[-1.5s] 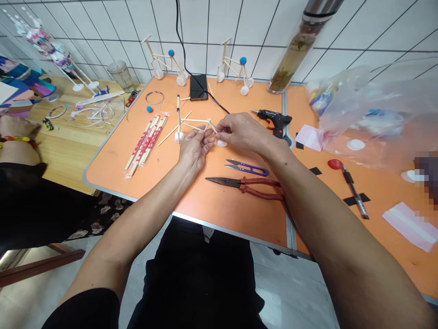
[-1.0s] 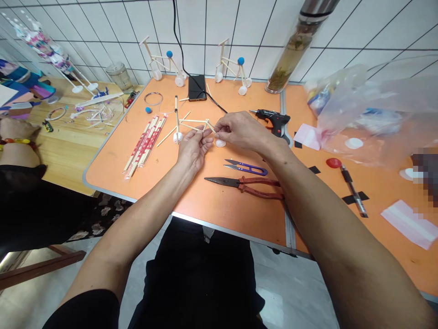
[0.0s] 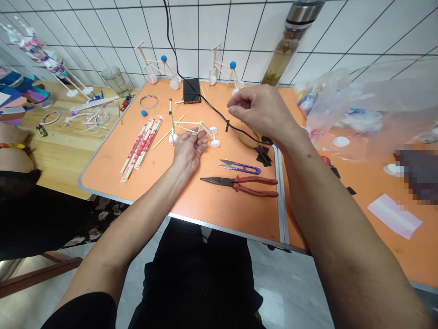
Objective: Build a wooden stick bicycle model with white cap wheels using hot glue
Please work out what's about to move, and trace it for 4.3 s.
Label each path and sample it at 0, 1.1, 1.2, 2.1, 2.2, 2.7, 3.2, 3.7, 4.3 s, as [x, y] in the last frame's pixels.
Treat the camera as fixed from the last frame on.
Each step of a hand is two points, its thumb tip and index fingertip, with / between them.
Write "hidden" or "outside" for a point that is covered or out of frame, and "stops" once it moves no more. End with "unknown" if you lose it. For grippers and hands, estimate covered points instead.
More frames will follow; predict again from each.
black hot glue gun: hidden [266, 120] [268, 119] [268, 99] [271, 92] [257, 101] [239, 117] [235, 119] [234, 119]
right hand: [227, 111]/[225, 111] [273, 123]/[279, 116] [266, 126]/[276, 116] [260, 120]/[271, 116] [260, 118]/[272, 111] [246, 111]/[247, 116] [228, 129]/[228, 123] [225, 130]/[225, 125] [224, 132]/[223, 126]

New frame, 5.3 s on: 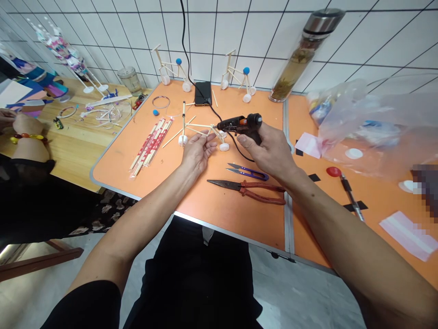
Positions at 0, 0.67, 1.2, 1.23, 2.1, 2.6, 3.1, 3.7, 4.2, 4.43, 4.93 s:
black hot glue gun: [246, 124] [248, 124] [251, 115] [251, 115] [248, 116] [248, 116] [248, 117] [249, 117] [254, 116] [266, 111] [289, 105]
right hand: [236, 136]/[233, 129] [238, 134]/[237, 129] [246, 124]/[246, 133] [245, 124]/[245, 133] [241, 122]/[244, 133] [241, 123]/[246, 134] [240, 123]/[249, 134] [241, 125]/[249, 135] [247, 123]/[250, 132] [259, 113]/[258, 123] [289, 98]/[279, 113]

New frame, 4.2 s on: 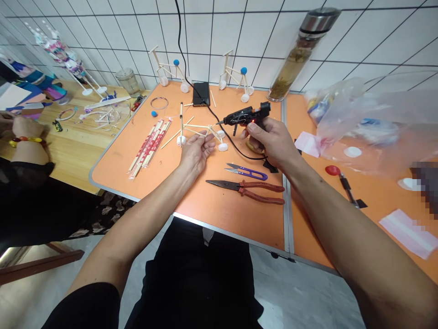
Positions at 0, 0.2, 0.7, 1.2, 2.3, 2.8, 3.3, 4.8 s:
black hot glue gun: [251, 116] [263, 111] [286, 105] [290, 112] hidden [287, 115] [286, 114] hidden
right hand: [245, 123]/[248, 132] [256, 113]/[256, 123] [286, 98]/[277, 113] [293, 113]/[281, 118] unknown

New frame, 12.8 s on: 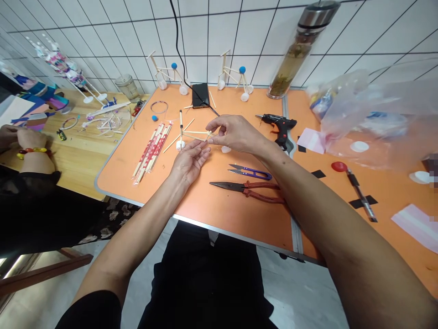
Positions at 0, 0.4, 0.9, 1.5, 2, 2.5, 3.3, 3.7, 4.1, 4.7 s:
right hand: [209, 140]/[205, 134] [209, 137]/[208, 135] [210, 137]/[208, 136] [209, 136]/[209, 129] [225, 122]/[227, 115] [211, 137]/[209, 131] [207, 137]/[208, 137] stops

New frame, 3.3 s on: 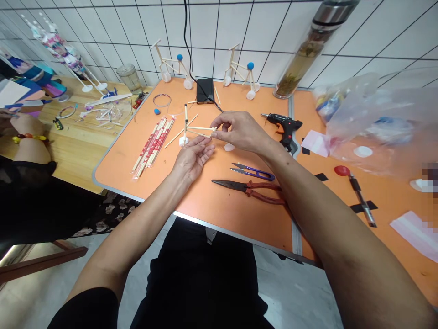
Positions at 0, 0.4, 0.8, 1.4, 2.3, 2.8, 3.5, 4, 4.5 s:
right hand: [211, 134]/[212, 133] [212, 133]/[210, 133] [213, 133]/[211, 133] [213, 133]/[212, 133] [213, 133]/[211, 133] [215, 128]/[213, 126] [224, 118]/[223, 118] [215, 131]/[213, 127] [213, 134]/[212, 132]

